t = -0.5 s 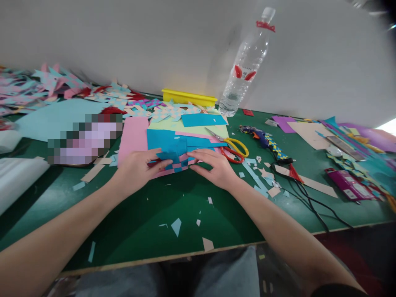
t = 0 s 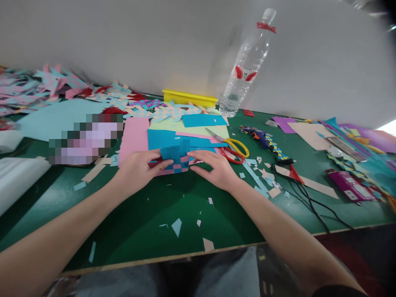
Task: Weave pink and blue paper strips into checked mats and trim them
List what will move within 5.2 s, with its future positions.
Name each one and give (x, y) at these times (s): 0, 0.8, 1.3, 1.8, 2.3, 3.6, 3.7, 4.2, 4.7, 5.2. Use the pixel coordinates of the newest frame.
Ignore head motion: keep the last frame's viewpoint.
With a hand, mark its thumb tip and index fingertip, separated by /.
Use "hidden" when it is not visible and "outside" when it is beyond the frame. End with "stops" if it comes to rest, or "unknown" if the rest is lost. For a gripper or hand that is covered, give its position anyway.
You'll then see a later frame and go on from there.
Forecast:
pink and blue woven paper mat: (176, 160) (178, 163) (178, 164) (177, 162) (178, 166) (185, 172) (185, 172) (184, 173) (185, 164) (183, 159)
left hand: (174, 161)/(173, 159) (175, 165)/(174, 165) (177, 168)/(176, 166) (175, 165)/(175, 163) (177, 167)/(172, 170) (179, 169)/(178, 169) (179, 169)/(178, 170) (179, 169)/(178, 170) (175, 160)/(170, 136) (181, 163)/(176, 160)
right hand: (194, 168)/(185, 156) (193, 167)/(189, 163) (192, 168)/(194, 165) (193, 168)/(192, 164) (190, 172)/(191, 163) (189, 168)/(191, 172) (188, 168)/(190, 169) (190, 167)/(190, 168) (197, 159)/(198, 162) (197, 156)/(198, 157)

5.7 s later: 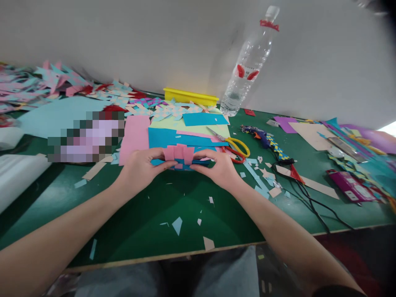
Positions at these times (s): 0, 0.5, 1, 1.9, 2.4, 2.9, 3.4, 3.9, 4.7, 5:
right hand: (191, 167)/(190, 160) (190, 169)/(188, 162) (193, 164)/(189, 165) (188, 170)/(186, 161) (184, 176)/(181, 152) (183, 180)/(181, 152) (183, 183)/(180, 152) (184, 181)/(179, 154) (184, 182)/(179, 156) (184, 180)/(179, 157)

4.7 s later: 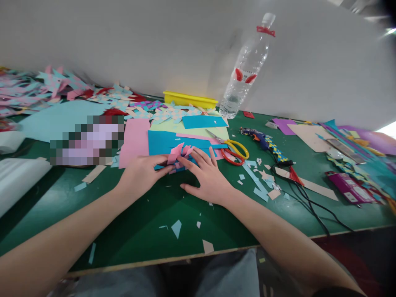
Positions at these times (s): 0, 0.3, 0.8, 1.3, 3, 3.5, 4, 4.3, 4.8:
pink and blue woven paper mat: (179, 158) (179, 158) (182, 155) (183, 157) (175, 165) (181, 149) (177, 146) (178, 144) (172, 147)
right hand: (183, 185)/(178, 159) (184, 182)/(178, 160) (193, 164)/(207, 134) (192, 165)/(194, 158) (189, 169)/(192, 167) (193, 159)/(197, 157) (184, 173)/(185, 175) (186, 172)/(186, 174) (182, 176)/(183, 179)

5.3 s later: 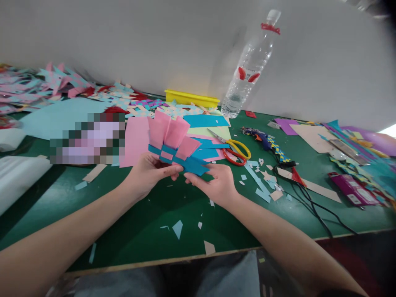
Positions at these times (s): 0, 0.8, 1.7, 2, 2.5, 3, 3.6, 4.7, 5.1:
pink and blue woven paper mat: (175, 148) (182, 146) (179, 150) (177, 158) (173, 164) (172, 163) (176, 162) (176, 167) (181, 154)
left hand: (182, 170)/(179, 169) (185, 175)/(179, 173) (182, 168)/(180, 163) (175, 164)/(175, 153) (181, 171)/(177, 169) (181, 167)/(174, 165) (182, 160)/(181, 155) (178, 159)/(176, 162) (156, 140)/(169, 149)
right hand: (186, 176)/(187, 182) (189, 173)/(189, 182) (189, 173)/(192, 179) (187, 179)/(192, 183) (185, 181)/(188, 181) (187, 177)/(191, 181) (193, 165)/(195, 169) (192, 167)/(197, 173) (202, 157)/(213, 171)

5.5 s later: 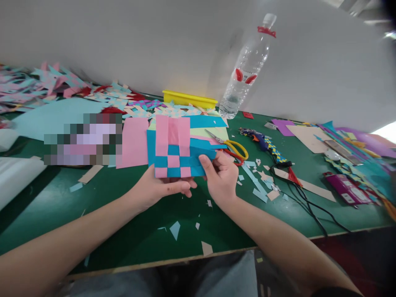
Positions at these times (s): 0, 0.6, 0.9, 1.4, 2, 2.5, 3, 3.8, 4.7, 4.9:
pink and blue woven paper mat: (178, 151) (173, 155) (176, 153) (179, 154) (173, 166) (173, 166) (175, 165) (174, 167) (180, 165) (181, 165)
left hand: (192, 184)/(191, 179) (190, 183)/(180, 194) (189, 182)/(179, 190) (171, 161)/(179, 156) (183, 170)/(178, 156) (180, 167)/(175, 149) (180, 162)/(178, 155) (175, 157)/(173, 161) (182, 169)/(181, 166) (183, 171)/(178, 172)
right hand: (201, 157)/(204, 166) (197, 169)/(196, 166) (199, 167)/(198, 163) (199, 159)/(207, 169) (187, 172)/(189, 173) (189, 170)/(192, 172) (191, 168)/(196, 172) (191, 170)/(189, 171) (189, 171)/(190, 163) (190, 169)/(189, 169)

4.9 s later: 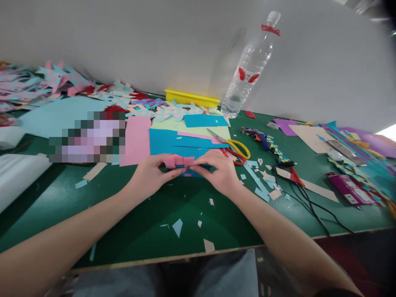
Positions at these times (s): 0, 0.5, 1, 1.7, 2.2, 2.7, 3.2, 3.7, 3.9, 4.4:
pink and blue woven paper mat: (184, 164) (187, 161) (188, 160) (192, 165) (188, 182) (187, 185) (188, 186) (189, 180) (187, 176) (181, 176)
left hand: (186, 170)/(181, 171) (177, 161)/(175, 161) (177, 162)/(175, 163) (183, 164)/(181, 163) (186, 167)/(185, 168) (188, 167)/(188, 163) (188, 168)/(186, 171) (187, 164)/(186, 164) (189, 169)/(186, 159) (192, 174)/(187, 160)
right hand: (192, 168)/(192, 168) (196, 163)/(195, 163) (193, 166)/(195, 164) (195, 164)/(197, 168) (195, 164)/(196, 167) (195, 162)/(202, 172) (195, 164)/(196, 169) (200, 157)/(200, 165) (202, 157)/(202, 165) (200, 164)/(196, 166)

